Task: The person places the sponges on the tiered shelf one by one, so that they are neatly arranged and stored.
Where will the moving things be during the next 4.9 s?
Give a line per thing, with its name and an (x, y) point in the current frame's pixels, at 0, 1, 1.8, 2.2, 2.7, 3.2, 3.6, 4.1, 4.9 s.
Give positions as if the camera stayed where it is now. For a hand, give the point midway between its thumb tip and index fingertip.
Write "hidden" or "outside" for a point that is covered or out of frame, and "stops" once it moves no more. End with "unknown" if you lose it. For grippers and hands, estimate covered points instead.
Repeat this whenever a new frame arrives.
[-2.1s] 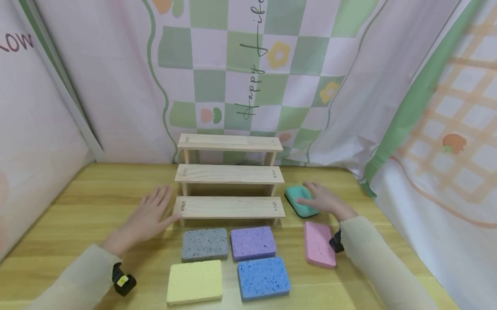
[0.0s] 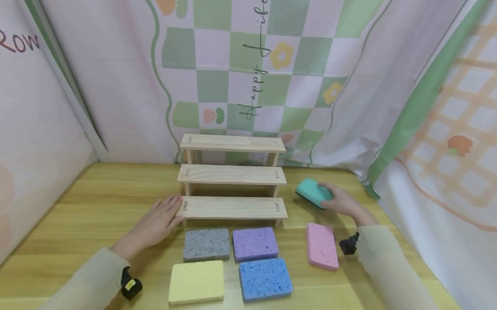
teal sponge with dark scouring pad: (314, 194) (315, 169) (302, 149) (287, 141) (266, 136) (243, 132) (226, 132) (217, 137) (216, 138)
right hand: (329, 193) (332, 169) (319, 149) (304, 142) (282, 137) (260, 134) (243, 134) (234, 139) (232, 140)

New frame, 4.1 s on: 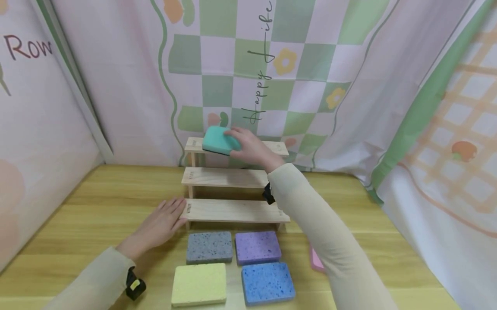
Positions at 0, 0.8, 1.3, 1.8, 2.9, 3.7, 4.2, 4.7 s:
right hand: (238, 142) (236, 143) (235, 143) (234, 142) (237, 138) (261, 139) (280, 150) (295, 163)

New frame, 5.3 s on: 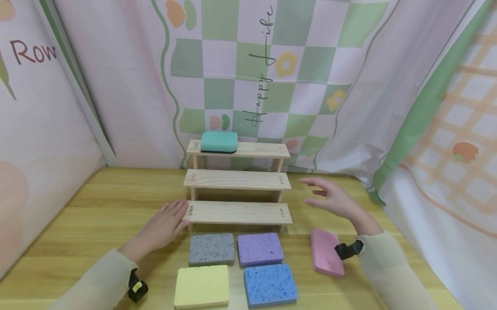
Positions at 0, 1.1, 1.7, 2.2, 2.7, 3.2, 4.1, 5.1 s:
pink sponge: (328, 252) (328, 252) (328, 252) (323, 253) (316, 236) (312, 226) (313, 226) (316, 216)
right hand: (312, 191) (324, 225) (329, 236) (330, 237) (333, 230) (333, 229) (330, 229) (332, 219)

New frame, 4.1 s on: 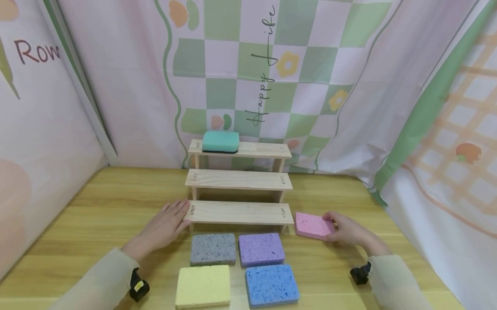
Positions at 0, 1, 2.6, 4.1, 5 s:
pink sponge: (315, 226) (318, 216) (313, 151) (267, 142) (263, 144)
right hand: (332, 229) (333, 220) (328, 155) (282, 145) (277, 148)

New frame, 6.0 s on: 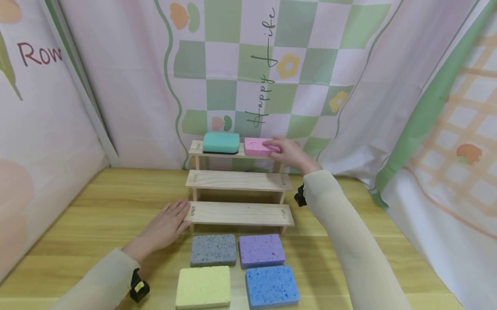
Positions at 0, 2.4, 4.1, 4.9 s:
right hand: (276, 149) (258, 179) (231, 255) (234, 258)

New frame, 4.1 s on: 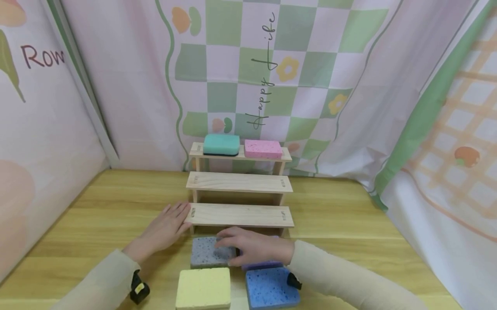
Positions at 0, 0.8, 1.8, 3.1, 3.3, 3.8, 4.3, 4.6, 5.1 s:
gray speckled sponge: (214, 252) (214, 252) (216, 251) (225, 222) (227, 215) (225, 199) (225, 186) (226, 178) (222, 177)
right hand: (231, 256) (233, 260) (238, 256) (249, 228) (250, 220) (249, 205) (248, 192) (248, 186) (244, 183)

